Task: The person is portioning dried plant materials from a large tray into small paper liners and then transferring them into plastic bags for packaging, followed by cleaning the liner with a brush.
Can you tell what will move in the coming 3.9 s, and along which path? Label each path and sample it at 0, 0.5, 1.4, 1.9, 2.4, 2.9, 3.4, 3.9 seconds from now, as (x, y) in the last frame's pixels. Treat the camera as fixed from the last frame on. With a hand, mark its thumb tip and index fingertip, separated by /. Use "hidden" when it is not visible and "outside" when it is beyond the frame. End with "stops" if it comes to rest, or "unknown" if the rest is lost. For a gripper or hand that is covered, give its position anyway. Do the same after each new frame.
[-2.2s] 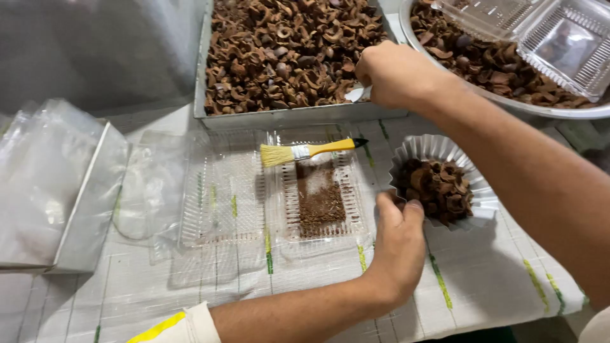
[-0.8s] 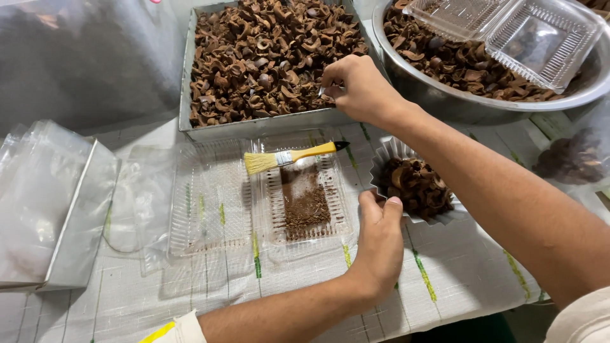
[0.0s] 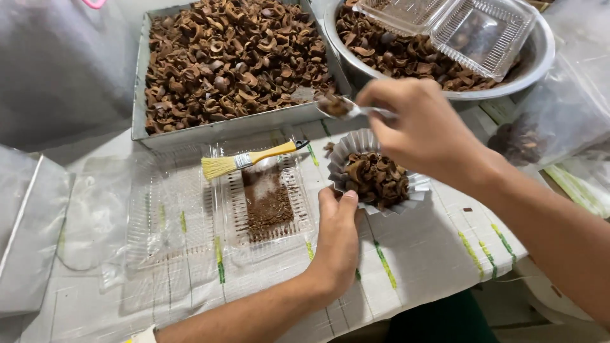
white plastic spoon: (358, 110) (499, 179) (503, 201) (333, 148) (396, 144) (293, 89) (274, 96) hidden
white fluted paper liner: (377, 173) (392, 184) (408, 204) (406, 209) (399, 196) (401, 196) (395, 199) (389, 198)
left hand: (349, 192)/(353, 191) (360, 199)/(366, 193) (371, 215)/(377, 212) (369, 216)/(372, 208) (361, 208)/(368, 205) (364, 211)/(365, 208) (364, 208)/(362, 221) (358, 205)/(360, 216)
right hand: (373, 120)/(354, 114) (500, 194)/(494, 179) (467, 204)/(464, 209) (343, 155)/(347, 152) (402, 159)/(412, 146) (319, 76)/(307, 84) (287, 94)/(266, 94) (277, 93)/(265, 90)

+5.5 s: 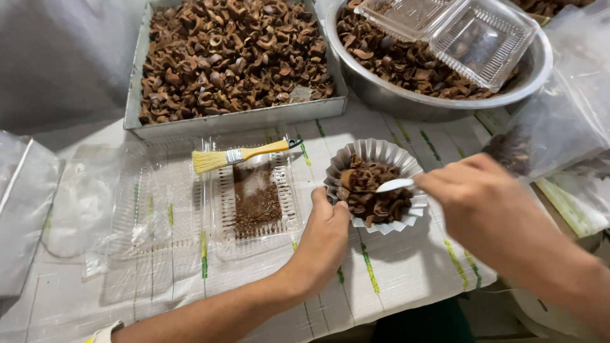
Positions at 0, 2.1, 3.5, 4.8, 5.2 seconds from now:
white plastic spoon: (406, 183) hidden hidden hidden outside
white fluted paper liner: (376, 186) (372, 184) (380, 188) (381, 198) (381, 198)
clear zip pouch: hidden hidden hidden (451, 336) (406, 315)
left hand: (341, 199)/(340, 193) (340, 199)/(347, 192) (346, 202)/(350, 199) (436, 279)/(444, 255) (407, 305)/(429, 275)

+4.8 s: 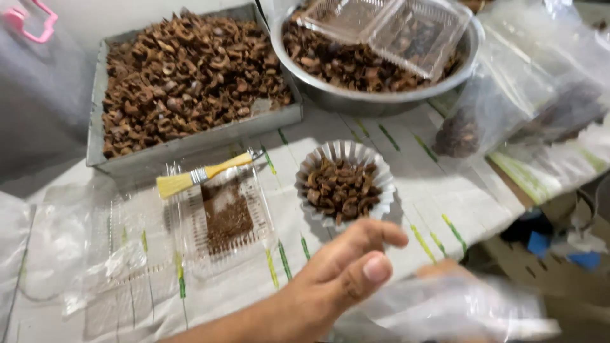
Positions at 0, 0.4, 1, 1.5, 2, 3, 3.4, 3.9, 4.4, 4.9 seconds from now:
white plastic spoon: hidden (475, 312) (462, 297) (524, 274) (520, 334) (496, 311) outside (563, 285) (515, 285) (504, 283)
clear zip pouch: (448, 310) (377, 294) (370, 209) (345, 316) outside outside outside (454, 263) (419, 282) (420, 260)
left hand: (377, 254)/(403, 231) (347, 282)/(387, 252) (320, 197)/(320, 225) (357, 279)/(314, 285) outside outside/(334, 329) outside/(337, 341) (339, 268)/(359, 275) (345, 305)/(360, 302) (351, 251)/(323, 260)
right hand: (432, 314)/(436, 298) (415, 276)/(411, 298) (407, 282)/(393, 284) (541, 285)/(508, 264) (430, 335)/(406, 329) (413, 331)/(431, 322) outside (530, 320)/(489, 264) (508, 319)/(445, 261) (485, 290)/(425, 259)

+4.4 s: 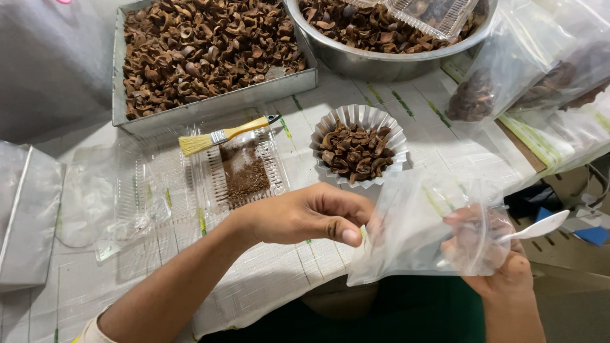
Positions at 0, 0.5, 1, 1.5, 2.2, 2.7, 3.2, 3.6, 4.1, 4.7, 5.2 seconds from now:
white plastic spoon: (522, 234) (512, 238) (511, 241) (503, 242) (416, 216) (403, 204) (406, 211) (439, 139) (421, 150) (404, 128) (392, 126)
clear zip pouch: (429, 229) (431, 212) (426, 218) (416, 230) (316, 218) (315, 209) (319, 205) (296, 193) (290, 177) (285, 171) (288, 171)
left hand: (360, 240)/(373, 243) (366, 196)/(339, 205) (354, 201)/(348, 209) (364, 202)/(346, 217) (402, 294)/(372, 205) (371, 248)/(347, 182) (360, 242)/(344, 197) (352, 228)/(316, 188) (344, 209)/(310, 161) (338, 201)/(304, 162) (340, 199)/(309, 153)
right hand: (514, 263)/(455, 218) (492, 243)/(434, 220) (462, 265)/(435, 234) (490, 249)/(438, 229) (390, 244)/(374, 238) (369, 227)/(362, 215) (366, 219)/(353, 201) (410, 154)/(423, 118) (403, 163)/(407, 153) (450, 139)/(427, 143) (431, 119)/(414, 133)

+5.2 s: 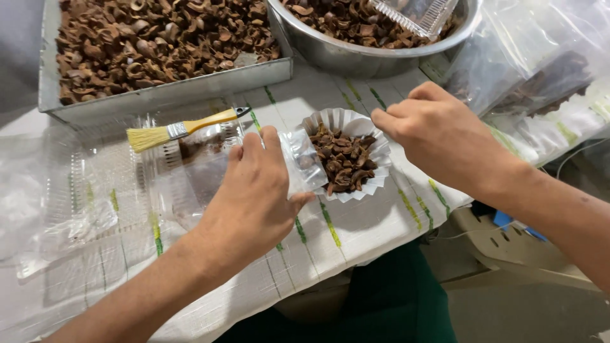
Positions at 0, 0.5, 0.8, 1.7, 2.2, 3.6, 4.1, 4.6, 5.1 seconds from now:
white plastic spoon: (370, 124) (363, 145) (363, 146) (315, 156) (375, 120) (372, 139) (317, 147) (380, 93) (387, 107)
clear zip pouch: (257, 170) (259, 170) (256, 170) (267, 174) (266, 173) (256, 168) (270, 166) (269, 145) (274, 147)
left hand: (314, 201)/(281, 150) (312, 199)/(282, 148) (311, 197)/(281, 152) (328, 194)/(304, 170) (325, 204)/(290, 153) (318, 196)/(279, 141) (334, 187)/(299, 136) (331, 168)/(273, 101) (331, 172)/(277, 106)
right hand: (410, 119)/(392, 132) (375, 157)/(356, 149) (363, 154)/(345, 149) (343, 153)/(322, 146) (413, 109)/(411, 130) (384, 140)/(361, 134) (340, 142)/(339, 152) (398, 97)/(387, 83) (408, 110)/(392, 102)

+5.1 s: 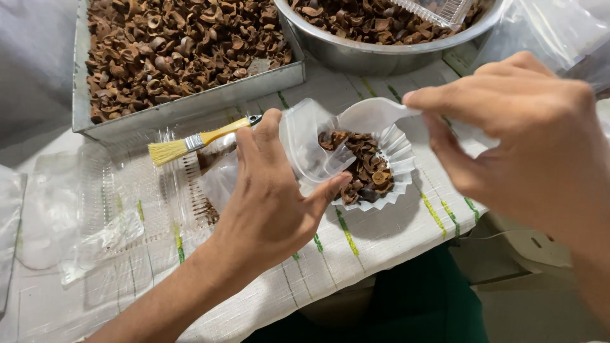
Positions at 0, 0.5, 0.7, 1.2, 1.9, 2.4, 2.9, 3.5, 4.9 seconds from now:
white plastic spoon: (400, 111) (400, 97) (384, 112) (373, 143) (393, 127) (353, 126) (403, 100) (394, 149) (391, 104)
clear zip pouch: (284, 157) (275, 179) (271, 180) (270, 177) (272, 173) (280, 177) stops
left hand: (344, 180)/(284, 116) (331, 196)/(282, 140) (332, 198)/(288, 152) (330, 196)/(288, 148) (331, 196)/(291, 149) (345, 191)/(301, 131) (350, 202)/(306, 139) (346, 203)/(309, 153) (348, 200)/(305, 136)
right hand: (425, 113)/(405, 106) (426, 98)/(407, 103) (409, 111)/(394, 112) (384, 152)/(362, 146) (409, 133)/(379, 128) (383, 129)/(351, 131) (426, 91)/(417, 104) (404, 160)/(383, 158) (425, 94)/(402, 107)

